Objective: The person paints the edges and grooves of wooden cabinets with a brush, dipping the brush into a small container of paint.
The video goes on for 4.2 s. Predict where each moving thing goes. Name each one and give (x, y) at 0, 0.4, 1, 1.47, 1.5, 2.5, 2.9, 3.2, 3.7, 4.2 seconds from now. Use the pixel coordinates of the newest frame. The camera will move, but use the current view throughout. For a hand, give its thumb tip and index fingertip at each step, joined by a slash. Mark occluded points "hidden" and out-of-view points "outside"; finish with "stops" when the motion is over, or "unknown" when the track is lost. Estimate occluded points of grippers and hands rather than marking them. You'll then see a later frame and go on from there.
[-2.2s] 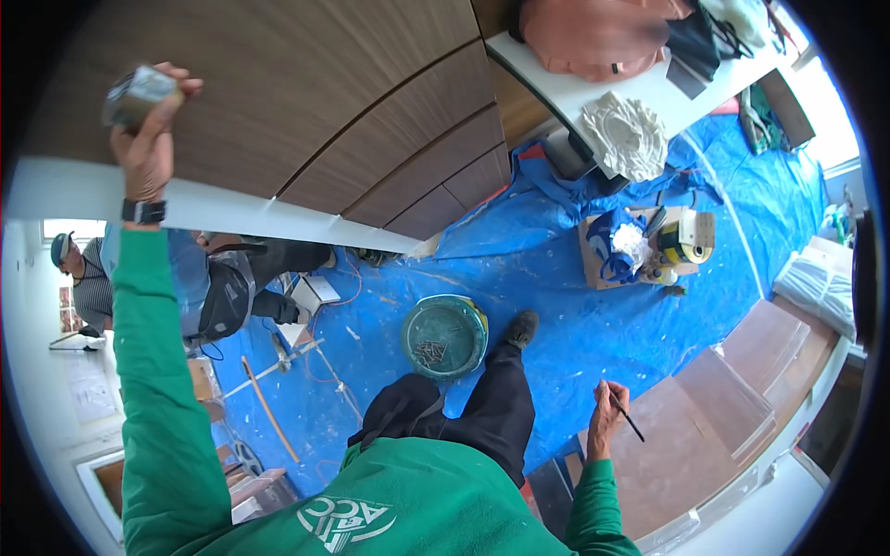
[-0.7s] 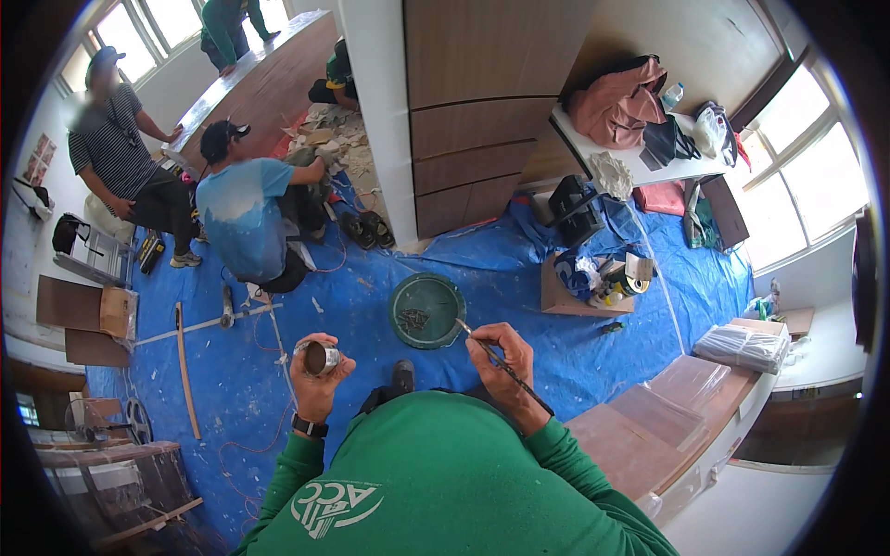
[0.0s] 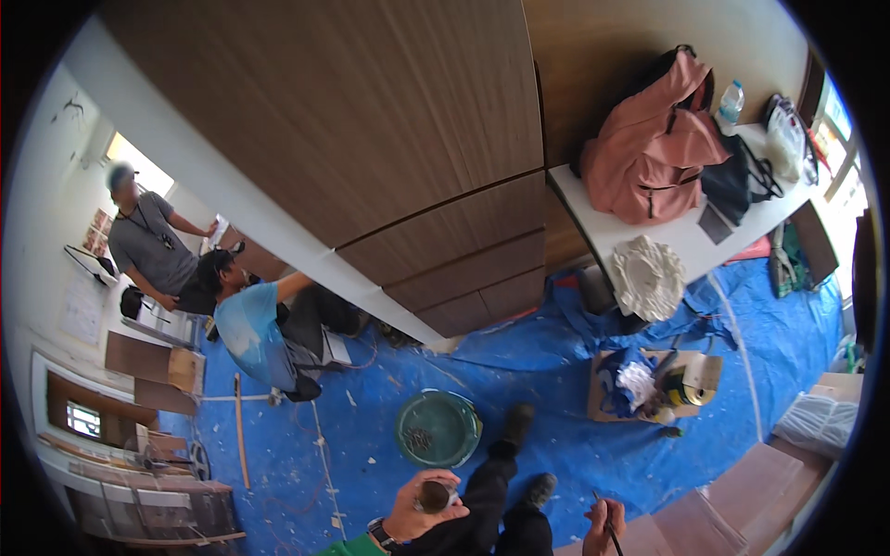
small metal can of brown paint: (435, 495) (469, 390) (470, 362) (473, 357) (473, 358) (403, 523) (346, 526) (272, 514) (233, 509) (228, 497)
thin dark-handled paintbrush: (610, 530) (570, 465) (573, 443) (587, 434) (589, 433) outside outside outside outside outside
left hand: (462, 511)/(451, 478) (492, 406)/(484, 371) (495, 377)/(485, 345) (501, 371)/(488, 336) (501, 370)/(489, 334) (439, 547)/(410, 505) (373, 550)/(342, 511) (289, 523)/(254, 493) (247, 511)/(214, 486) (241, 499)/(210, 476)
right hand: (601, 508)/(598, 505) (566, 449)/(557, 455) (566, 434)/(564, 434) (576, 423)/(573, 422) (577, 421)/(575, 419) outside outside outside (217, 528)/(221, 529) (201, 518)/(206, 522)

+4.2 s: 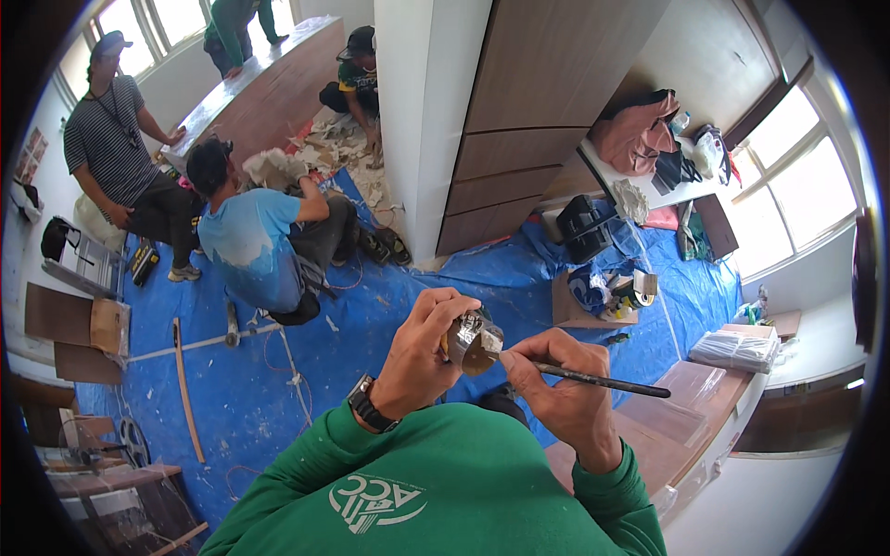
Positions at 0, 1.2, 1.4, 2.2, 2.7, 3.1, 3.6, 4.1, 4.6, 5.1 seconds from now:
small metal can of brown paint: (473, 342) (454, 272) (461, 268) (411, 295) stops
thin dark-handled paintbrush: (578, 375) (617, 294) (599, 272) (527, 215) (520, 207) (520, 205) (526, 203) stops
left hand: (463, 352)/(477, 303) (482, 296)/(465, 251) (477, 292)/(473, 249) (416, 308)/(421, 292) stops
right hand: (509, 358)/(518, 358) (590, 273)/(596, 268) (577, 250)/(582, 247) (519, 195)/(524, 196) (514, 187)/(519, 188) (514, 186)/(520, 186) (523, 184)/(526, 186) stops

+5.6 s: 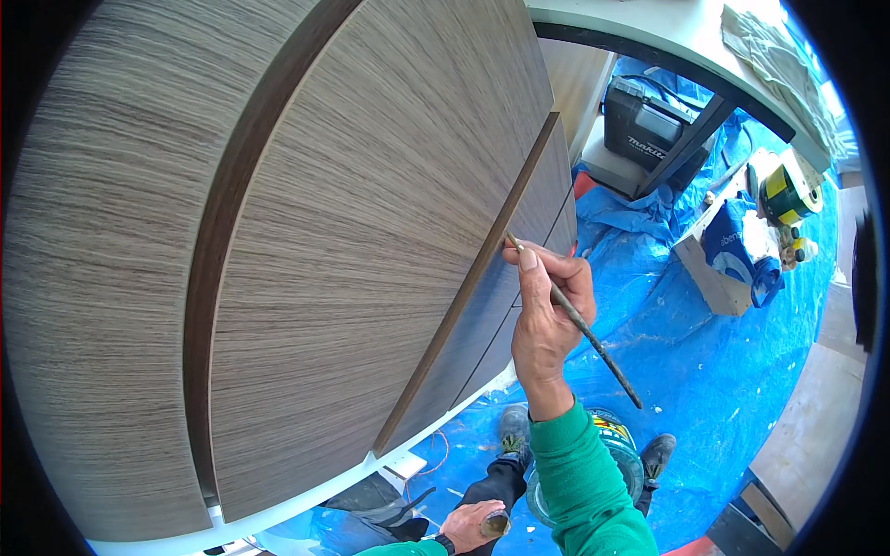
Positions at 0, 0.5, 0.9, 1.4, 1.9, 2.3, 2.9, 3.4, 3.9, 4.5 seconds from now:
thin dark-handled paintbrush: (573, 317) (571, 317) (569, 321) (566, 330) (567, 332) (567, 322) (562, 332) (560, 342) stops
right hand: (528, 255)/(532, 260) (525, 254)/(529, 260) (521, 259)/(526, 264) (516, 270)/(521, 274) (518, 272)/(525, 276) (520, 261)/(525, 265) (513, 275)/(518, 274) (510, 288)/(518, 288) stops

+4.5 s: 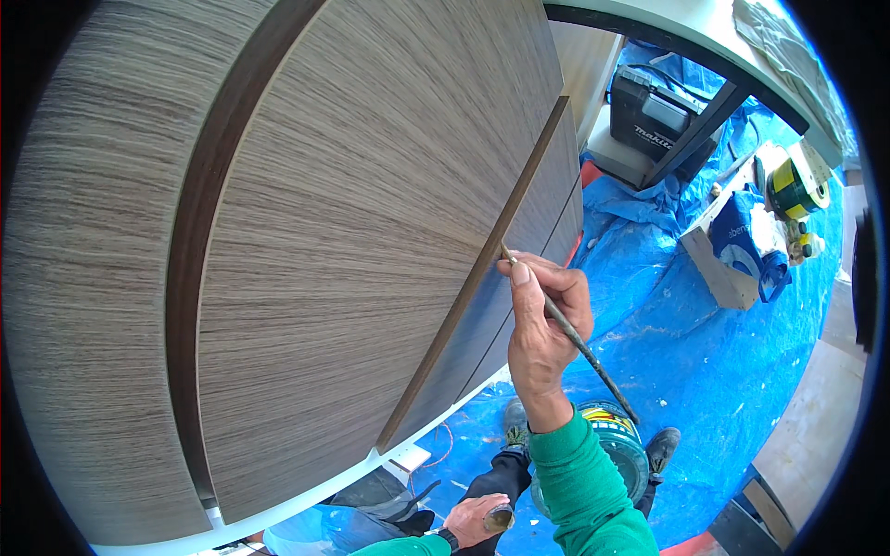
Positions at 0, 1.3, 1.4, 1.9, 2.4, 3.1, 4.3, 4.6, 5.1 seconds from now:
thin dark-handled paintbrush: (569, 332) (564, 350) (563, 347) (557, 357) (553, 360) (545, 381) (557, 367) (541, 363) (546, 393)
right hand: (518, 271)/(525, 273) (507, 294)/(516, 294) (510, 292)/(519, 292) (500, 305)/(509, 304) (492, 307)/(503, 305) (476, 333)/(491, 333) (533, 320)/(540, 286) (515, 312)/(541, 256) (530, 363)/(531, 300)

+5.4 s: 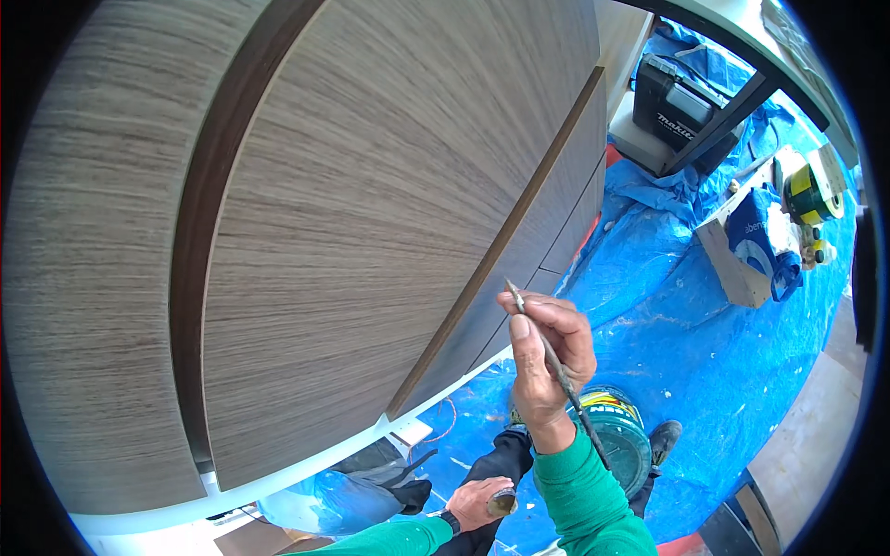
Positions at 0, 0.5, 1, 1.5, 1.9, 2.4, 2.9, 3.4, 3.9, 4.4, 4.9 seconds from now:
thin dark-handled paintbrush: (559, 373) (541, 368) (544, 375) (541, 379) (540, 382) (530, 391) (524, 404) (540, 380) (535, 387) (535, 388) (523, 401)
right hand: (511, 320)/(529, 308) (484, 321)/(500, 311) (496, 326)/(509, 317) (487, 327)/(501, 318) (484, 329)/(497, 322) (478, 338)/(486, 333) (469, 353)/(477, 349) (494, 326)/(502, 319) (483, 338)/(491, 334) (481, 340)/(490, 334) (469, 355)/(476, 350)

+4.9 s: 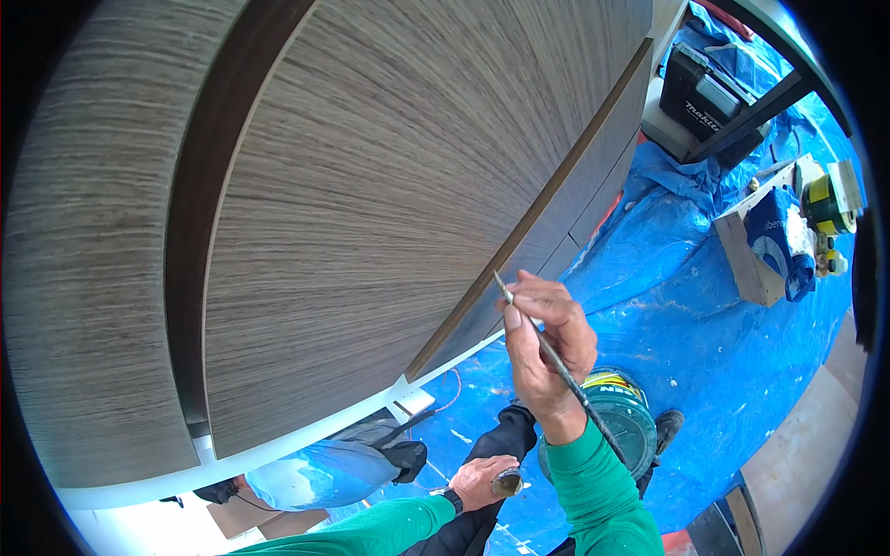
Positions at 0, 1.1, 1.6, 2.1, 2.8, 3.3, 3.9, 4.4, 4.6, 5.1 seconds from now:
small metal can of brown paint: (508, 481) (510, 486) (510, 487) (511, 489) (514, 487) outside outside outside outside (485, 511)
thin dark-handled paintbrush: (558, 366) (518, 404) (494, 427) (475, 439) (615, 524) hidden hidden outside outside (549, 510)
left hand: (514, 488)/(518, 460) (515, 491)/(519, 467) (514, 493)/(519, 468) (512, 495)/(517, 472) (530, 497)/(524, 467) (621, 554)/(602, 538) outside outside outside/(461, 548) (499, 522)/(501, 493)
right hand: (502, 313)/(512, 307) (475, 348)/(475, 345) (460, 374)/(458, 368) (447, 399)/(439, 392) (579, 485)/(596, 483) unknown

